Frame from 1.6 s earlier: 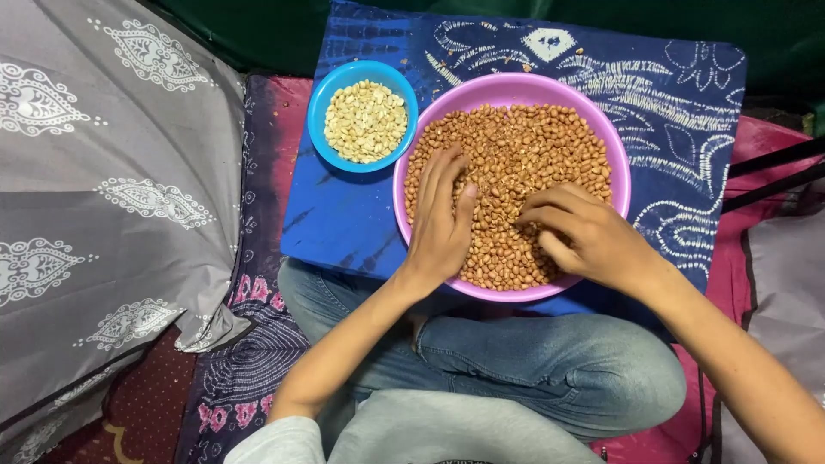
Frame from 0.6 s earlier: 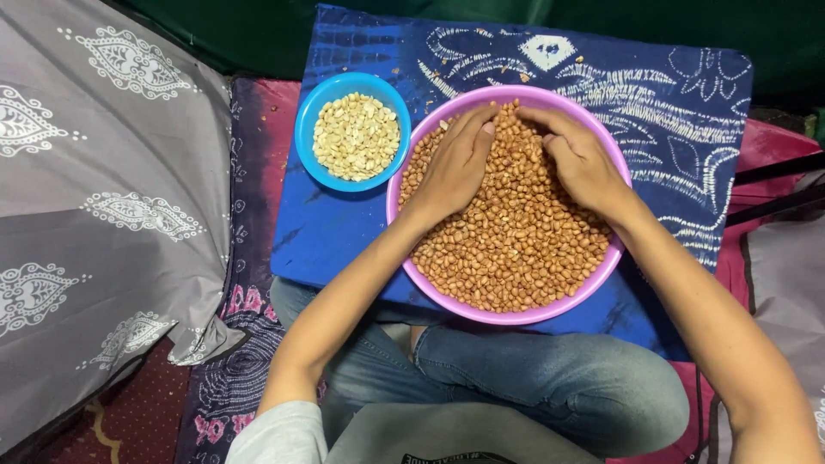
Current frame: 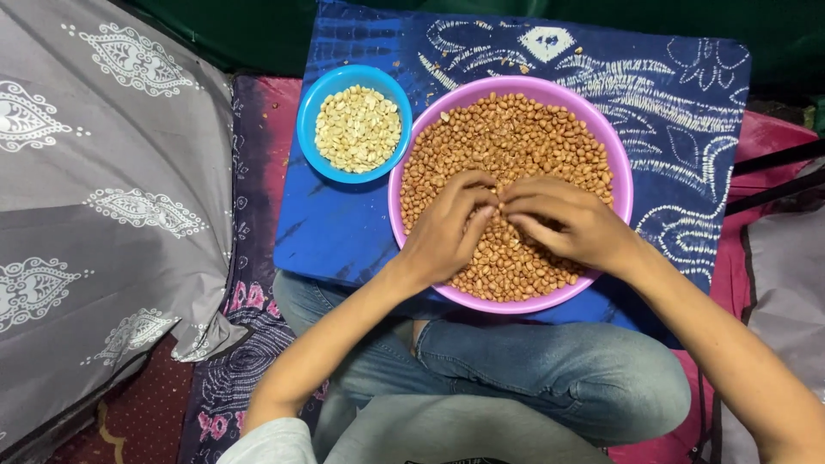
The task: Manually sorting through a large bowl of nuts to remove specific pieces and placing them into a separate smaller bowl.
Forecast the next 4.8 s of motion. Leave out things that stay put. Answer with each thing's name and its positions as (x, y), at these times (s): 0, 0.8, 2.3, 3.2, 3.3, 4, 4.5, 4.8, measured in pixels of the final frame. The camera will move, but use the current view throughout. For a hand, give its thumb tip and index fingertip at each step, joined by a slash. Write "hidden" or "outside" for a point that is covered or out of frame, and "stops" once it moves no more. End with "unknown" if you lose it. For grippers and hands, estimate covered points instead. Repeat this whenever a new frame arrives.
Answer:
peanut: hidden hidden (523, 198) (512, 187) (508, 187) (513, 190) (509, 192) (507, 196)
left hand: (486, 211)/(495, 196) (431, 142)/(442, 108) (512, 195)/(507, 169) (506, 191)/(499, 166) (505, 190)/(499, 165) (508, 196)/(512, 185) (507, 199)/(506, 187) (504, 197)/(504, 193)
right hand: (519, 217)/(505, 210) (481, 134)/(470, 126) (534, 191)/(547, 149) (526, 187)/(546, 138) (520, 186)/(550, 135) (527, 188)/(551, 153) (526, 187)/(554, 142) (527, 187)/(539, 150)

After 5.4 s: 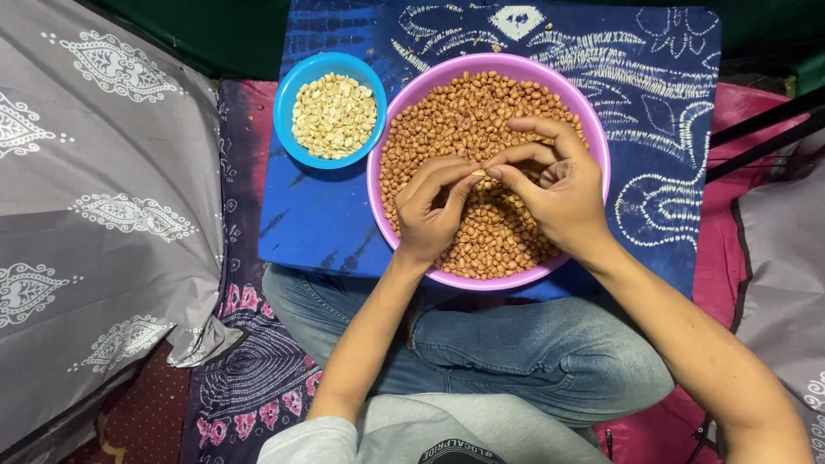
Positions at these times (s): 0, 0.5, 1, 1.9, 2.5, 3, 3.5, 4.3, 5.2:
peanut: (480, 173) (483, 176) (483, 177) (471, 166) (483, 173) (480, 171) (477, 169) (489, 153) (483, 168)
left hand: (475, 172)/(476, 166) (478, 176)/(477, 175) (475, 178)/(476, 172) (468, 169)/(466, 168) (471, 172)/(475, 170) (473, 174)/(474, 167) (476, 175)/(476, 172) (454, 164)/(455, 160) (472, 177)/(475, 165)
right hand: (496, 168)/(516, 116) (497, 176)/(496, 134) (492, 175)/(498, 145) (505, 164)/(493, 156) (493, 179)/(483, 168) (488, 173)/(485, 166) (486, 172)/(485, 167) (515, 153)/(507, 140) (486, 175)/(491, 156)

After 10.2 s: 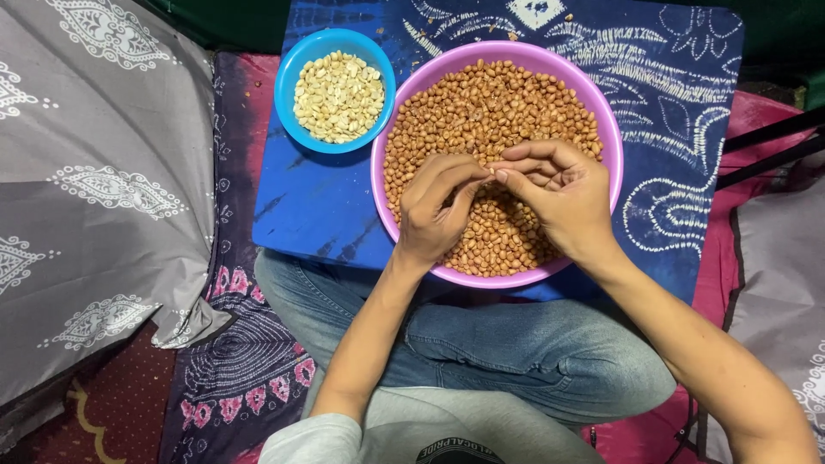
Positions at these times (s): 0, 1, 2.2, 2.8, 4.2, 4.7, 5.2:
right hand: (502, 175)/(511, 149) (508, 176)/(502, 163) (506, 171)/(514, 147) (501, 178)/(508, 156) (503, 169)/(502, 157) (500, 180)/(502, 160) (497, 177)/(501, 151)

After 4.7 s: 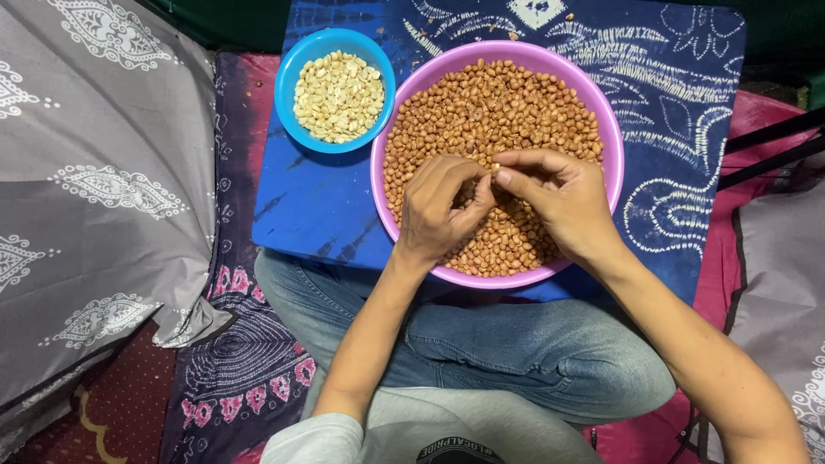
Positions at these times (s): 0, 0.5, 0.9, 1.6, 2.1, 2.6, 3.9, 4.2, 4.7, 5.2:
right hand: (502, 179)/(505, 158) (499, 176)/(504, 150) (507, 169)/(501, 155) (497, 178)/(496, 166) (508, 169)/(518, 131) (501, 174)/(496, 168) (506, 174)/(512, 158) (498, 179)/(500, 169) (502, 179)/(503, 168) (504, 175)/(507, 160)

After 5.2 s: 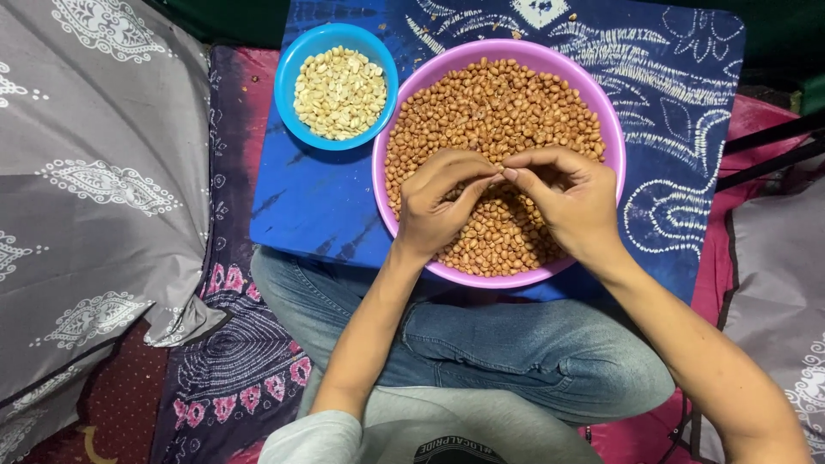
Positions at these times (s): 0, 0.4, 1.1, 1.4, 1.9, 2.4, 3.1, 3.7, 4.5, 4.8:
right hand: (508, 172)/(511, 157) (507, 174)/(525, 139) (509, 180)/(524, 136) (510, 176)/(524, 135) (511, 173)/(526, 140) (511, 176)/(528, 142) (510, 174)/(529, 139) (509, 173)/(528, 139) (511, 170)/(524, 143) (508, 172)/(523, 145)

